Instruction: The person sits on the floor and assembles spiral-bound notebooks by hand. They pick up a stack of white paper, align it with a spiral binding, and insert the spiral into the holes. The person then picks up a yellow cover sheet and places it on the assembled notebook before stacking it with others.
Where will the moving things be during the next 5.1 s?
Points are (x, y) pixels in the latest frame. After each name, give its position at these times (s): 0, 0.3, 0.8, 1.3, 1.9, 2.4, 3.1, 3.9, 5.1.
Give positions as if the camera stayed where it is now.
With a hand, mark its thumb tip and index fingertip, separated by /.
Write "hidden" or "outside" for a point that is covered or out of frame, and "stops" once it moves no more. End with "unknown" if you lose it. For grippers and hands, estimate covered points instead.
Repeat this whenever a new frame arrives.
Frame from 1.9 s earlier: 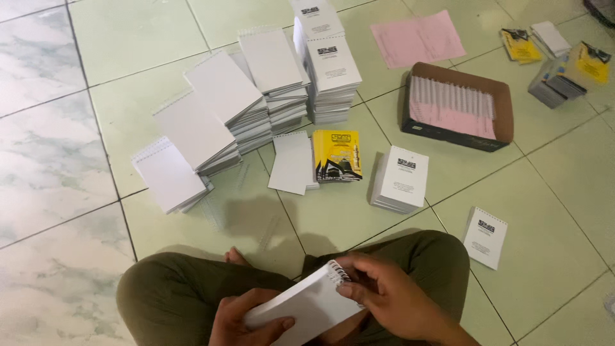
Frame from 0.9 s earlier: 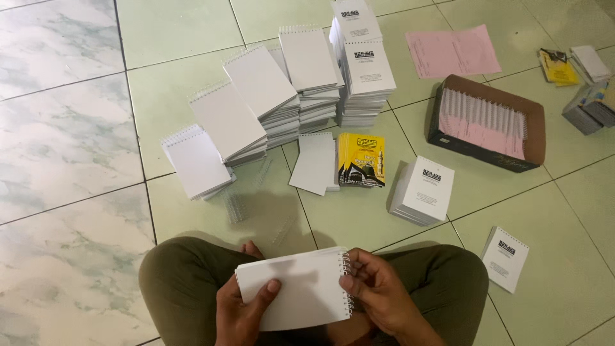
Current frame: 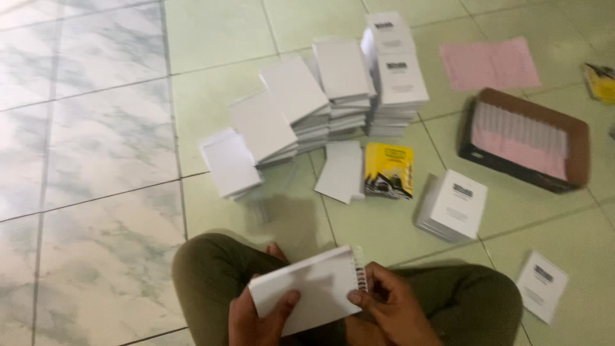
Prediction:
white spiral-bound notebook: (307, 290) (319, 293) (208, 192) (225, 165) stops
white paper pad with black logo: (542, 286) (542, 286) (542, 286) (542, 286) (542, 286) (543, 283) (540, 280) (575, 268) (360, 210)
left hand: (294, 294)/(279, 285) (302, 318)/(294, 287) (210, 206)/(217, 197) (263, 205)/(268, 197) (281, 211)/(284, 204) (263, 196)/(264, 195) (273, 215)/(274, 204) (372, 246)/(375, 226) (352, 215)/(347, 199)
right hand: (350, 290)/(368, 294) (354, 265)/(367, 276) (354, 258)/(351, 263) (358, 255)/(356, 256) (518, 246)/(525, 238) (526, 287)/(570, 304) (520, 286)/(575, 299) (547, 283)/(586, 278) (369, 226)/(376, 209)

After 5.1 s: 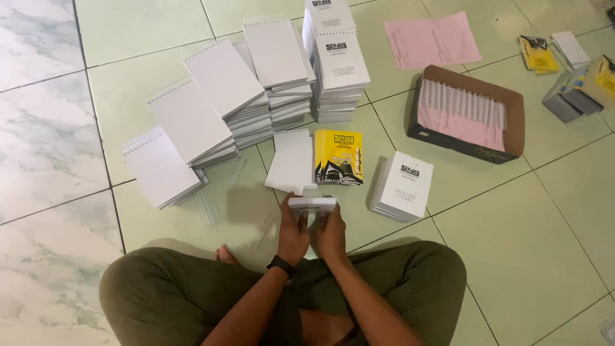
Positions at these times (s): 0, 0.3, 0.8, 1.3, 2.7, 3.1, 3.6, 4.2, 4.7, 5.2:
white paper pad with black logo: (312, 205) (313, 205) (292, 220) (270, 203) (273, 209) (247, 206) (233, 206) (259, 214) (307, 214) (310, 212)
yellow cover sheet: (340, 158) (340, 158) (340, 158) (340, 155) (294, 188) (258, 199) (245, 201) (258, 202) hidden hidden
blank white cover sheet: (289, 161) (289, 161) (289, 161) (289, 161) (289, 161) (289, 161) (289, 154) (270, 206) (307, 213) (309, 213)
left hand: (303, 211)/(298, 195) (301, 213)/(300, 200) (285, 221)/(281, 207) (266, 200)/(256, 188) (268, 204)/(269, 196) (246, 202)/(241, 199) (229, 203)/(223, 199) (235, 199)/(252, 199) (295, 217)/(296, 211) (298, 222)/(296, 205)
right hand: (324, 220)/(330, 201) (324, 217)/(324, 209) (303, 234)/(306, 227) (344, 184)/(334, 169) (296, 202)/(294, 198) (268, 216)/(263, 202) (284, 185)/(283, 178) (275, 242)/(255, 228) (323, 223)/(323, 208) (323, 224)/(323, 218)

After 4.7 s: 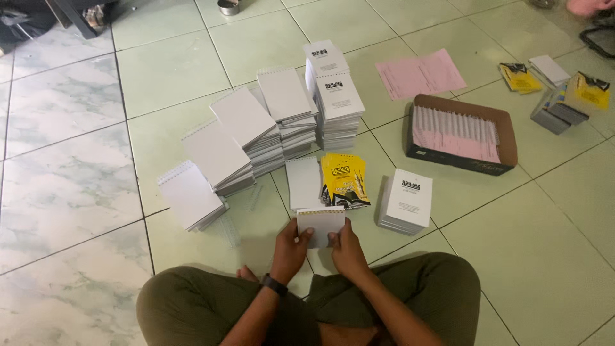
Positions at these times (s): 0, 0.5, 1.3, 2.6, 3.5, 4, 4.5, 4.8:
white paper pad with black logo: (320, 227) (323, 228) (322, 228) (316, 304) (330, 312) stops
blank white cover sheet: (320, 229) (323, 229) (322, 229) (315, 305) (329, 312) stops
white wire spiral binding: hidden (282, 246) hidden (314, 257) (333, 266) stops
left hand: (309, 228)/(310, 223) (312, 236)/(309, 221) (311, 233)/(304, 229) (312, 300)/(310, 291) (325, 311)/(325, 291) (329, 319)/(332, 293) (324, 319)/(320, 306) (324, 319)/(319, 308)
right hand: (335, 234)/(334, 221) (335, 237)/(335, 232) (329, 242)/(330, 235) (319, 265)/(311, 246) (330, 271)/(328, 262) (336, 281)/(331, 273) (333, 280)/(346, 281) (337, 280)/(349, 283)

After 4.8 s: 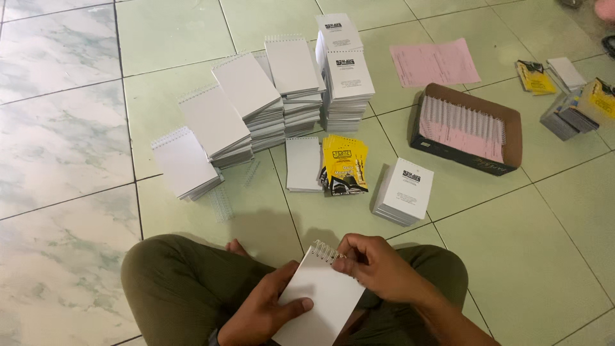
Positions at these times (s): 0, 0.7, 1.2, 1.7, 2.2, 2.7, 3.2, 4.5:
white wire spiral binding: (329, 252) (326, 254) (334, 267) stops
left hand: (314, 300)/(310, 289) (314, 300)/(307, 288) (314, 312)/(318, 282) (315, 311)/(314, 290) (317, 308)/(313, 293) (316, 315)/(312, 296) (315, 319)/(308, 295) (300, 306)/(296, 286)
right hand: (331, 264)/(343, 267) (341, 264)/(350, 274) (339, 282)/(342, 279) (331, 275)/(335, 274) (326, 267)/(331, 264) (324, 266)/(325, 268) (327, 267)/(336, 269) (336, 278)/(349, 269)

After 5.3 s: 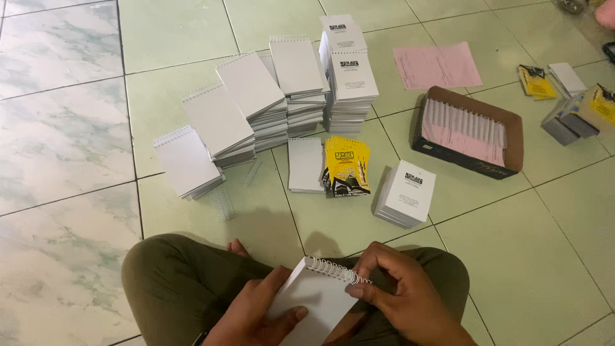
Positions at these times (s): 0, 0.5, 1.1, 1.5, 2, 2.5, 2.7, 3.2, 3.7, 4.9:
white paper pad with black logo: (313, 304) (314, 307) (318, 309) (326, 311) (314, 311) (318, 313) (316, 308) (314, 308) (303, 303) (188, 156)
blank white cover sheet: (313, 304) (314, 307) (318, 309) (316, 310) (314, 311) (318, 313) (316, 308) (314, 308) (303, 303) (188, 156)
white wire spiral binding: (337, 271) (336, 279) (343, 282) (343, 307) (330, 278) (331, 278) (332, 272) (331, 274) (319, 266) (174, 131)
left hand: (303, 311)/(300, 285) (308, 317)/(307, 276) (311, 319)/(310, 291) (294, 321)/(323, 302) (311, 312)/(305, 301) (313, 310)/(312, 294) (313, 303)/(308, 294) (307, 298)/(299, 289) (299, 295)/(294, 286) (183, 172)/(155, 163)
right hand: (346, 287)/(362, 284) (336, 288)/(346, 280) (343, 292)/(334, 274) (350, 311)/(334, 293) (329, 291)/(322, 281) (317, 286)/(325, 281) (325, 287)/(333, 279) (331, 289)/(342, 282) (313, 274)/(319, 271) (316, 243)/(314, 240)

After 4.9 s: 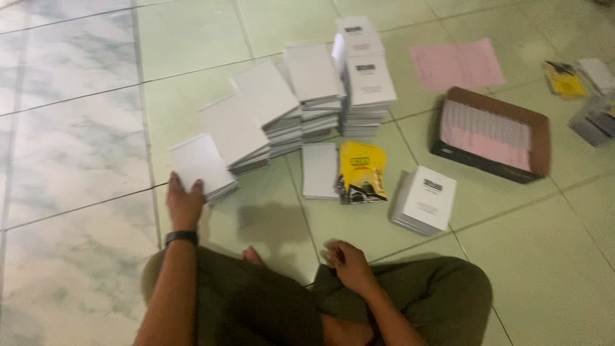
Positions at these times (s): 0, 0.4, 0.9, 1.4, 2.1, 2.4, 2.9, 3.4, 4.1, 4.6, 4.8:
white paper pad with black logo: (430, 197) (430, 197) (437, 191) (438, 191) stops
left hand: (198, 182)/(171, 173) (197, 176)/(191, 175) (182, 175)/(166, 181) (359, 253)/(365, 240) (406, 234)/(409, 224) (402, 225)/(396, 210) stops
right hand: (332, 253)/(329, 250) (416, 226)/(422, 198) (433, 222)/(428, 207) (435, 217)/(428, 196) (436, 208)/(433, 196) (438, 208)/(434, 198) stops

